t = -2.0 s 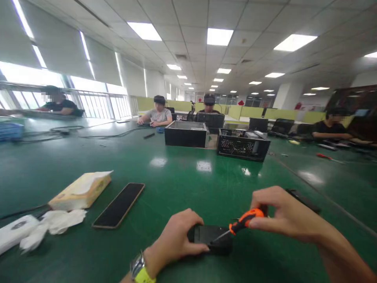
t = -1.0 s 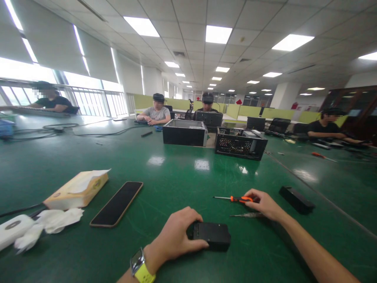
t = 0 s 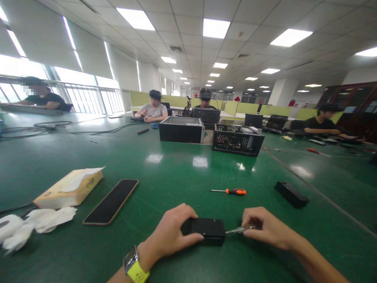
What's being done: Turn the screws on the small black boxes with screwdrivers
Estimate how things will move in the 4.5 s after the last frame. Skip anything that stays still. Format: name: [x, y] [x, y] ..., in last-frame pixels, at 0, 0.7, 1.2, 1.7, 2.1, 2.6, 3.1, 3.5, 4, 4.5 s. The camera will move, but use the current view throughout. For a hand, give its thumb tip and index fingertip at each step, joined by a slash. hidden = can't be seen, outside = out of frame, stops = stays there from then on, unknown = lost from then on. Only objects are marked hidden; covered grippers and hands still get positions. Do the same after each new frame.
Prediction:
orange and black screwdriver: [232, 192] [232, 192] [232, 192] [232, 192] [232, 192] [232, 192] [232, 192] [232, 192] [232, 192] [253, 203]
clear tester screwdriver: [240, 230] [240, 221] [247, 220] stops
small black box: [207, 230] [207, 230] [207, 232] [295, 181] [317, 203] [317, 204] [315, 207] stops
small black box: [292, 194] [292, 194] [292, 194] [292, 194] [292, 194] [291, 195] [230, 221] [210, 237] stops
left hand: [203, 238]/[198, 224] [199, 240]/[197, 223] [201, 238]/[200, 223] [189, 211]/[189, 204] [189, 212]/[190, 206] [189, 212]/[191, 207] [201, 240]/[200, 206] [202, 245]/[202, 225] [201, 243]/[202, 227] [202, 243]/[203, 229]
right hand: [243, 233]/[247, 233] [241, 226]/[246, 228] [210, 255]/[208, 222] [296, 185]/[307, 185] [311, 198]/[326, 203] [290, 194]/[297, 194] [236, 226]/[233, 209] [220, 246]/[215, 223] [242, 197]/[238, 188] [265, 189]/[256, 193]

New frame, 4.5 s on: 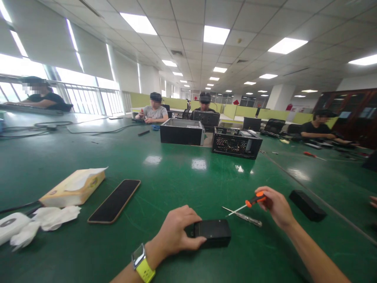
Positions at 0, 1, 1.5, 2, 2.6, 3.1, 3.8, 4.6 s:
orange and black screwdriver: [252, 202] [246, 205] [237, 204] [238, 201] [238, 211] [227, 212] [226, 212] [231, 217]
right hand: [262, 190]/[254, 193] [254, 196]/[251, 197] [241, 198]/[233, 187] [240, 195]/[234, 187] [240, 201]/[237, 192] [232, 205]/[228, 195] [234, 206]/[227, 196] [234, 211]/[229, 197]

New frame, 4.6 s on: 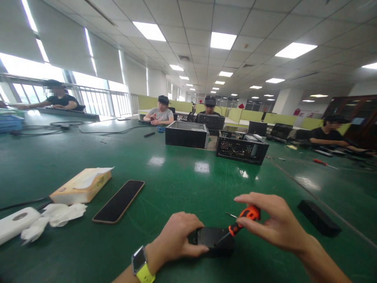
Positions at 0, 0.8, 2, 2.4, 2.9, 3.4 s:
orange and black screwdriver: [238, 226] [236, 222] [238, 198] [239, 204] stops
clear tester screwdriver: [252, 224] [252, 224] [252, 224] [250, 224] [253, 251] [247, 241]
right hand: [240, 219]/[235, 204] [245, 219]/[235, 205] [244, 196]/[243, 195] [251, 227]/[250, 225] [262, 254]/[256, 255] [248, 247]/[244, 247]

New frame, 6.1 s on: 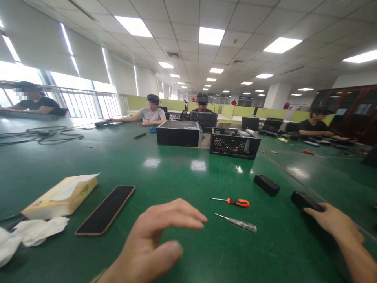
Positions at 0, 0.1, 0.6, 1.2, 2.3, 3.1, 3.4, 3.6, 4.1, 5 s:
orange and black screwdriver: [233, 202] [233, 202] [233, 202] [237, 200] [241, 207] [246, 216] [246, 217] [247, 219] [232, 218] [232, 218]
small black box: [307, 204] [309, 200] [207, 248] [206, 249] [205, 251] stops
left hand: [188, 252]/[199, 240] [197, 216]/[203, 212] [204, 265]/[203, 238] [196, 261]/[197, 241] [199, 264]/[197, 241] stops
right hand: [306, 204]/[315, 208] [304, 198]/[314, 201] [215, 277]/[204, 241] [246, 203]/[244, 202] [251, 206]/[248, 203] [255, 210]/[251, 206] [256, 210]/[251, 207] [256, 211]/[251, 209] [226, 219]/[245, 218] [227, 213]/[225, 206]

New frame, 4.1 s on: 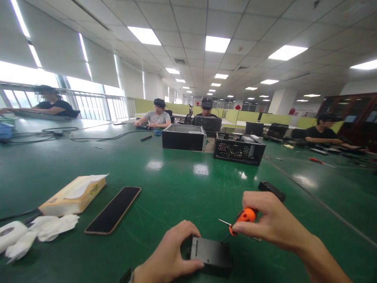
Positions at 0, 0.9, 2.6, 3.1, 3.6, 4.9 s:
orange and black screwdriver: [239, 223] [239, 224] [241, 212] [241, 210] [231, 219] [231, 234]
small black box: [211, 255] [210, 255] [211, 244] [212, 246] stops
left hand: [204, 267]/[201, 243] [204, 268]/[200, 243] [207, 261]/[202, 237] [207, 256]/[203, 237] [208, 259]/[203, 239] [208, 260]/[203, 238]
right hand: [233, 224]/[252, 224] [234, 218]/[231, 211] [239, 220]/[242, 215] [237, 204]/[242, 206] [230, 206]/[234, 211] [227, 234]/[224, 212]

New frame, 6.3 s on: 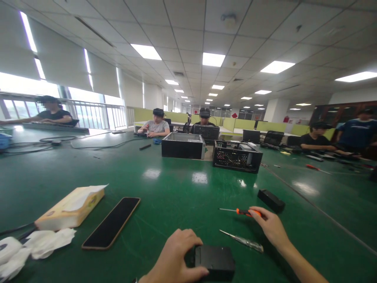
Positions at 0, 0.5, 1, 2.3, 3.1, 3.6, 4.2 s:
clear tester screwdriver: [244, 241] [240, 237] [252, 261] [242, 257] [259, 254] stops
left hand: [209, 276]/[204, 250] [209, 271]/[204, 251] [209, 271]/[204, 251] [205, 270]/[202, 250] [203, 276]/[201, 249] [205, 276]/[203, 248] [201, 277]/[200, 249]
right hand: [250, 208]/[247, 209] [242, 233]/[244, 233] [261, 269]/[263, 265] [249, 267]/[252, 263] [216, 279]/[213, 249] [219, 276]/[217, 249] outside/[214, 250]

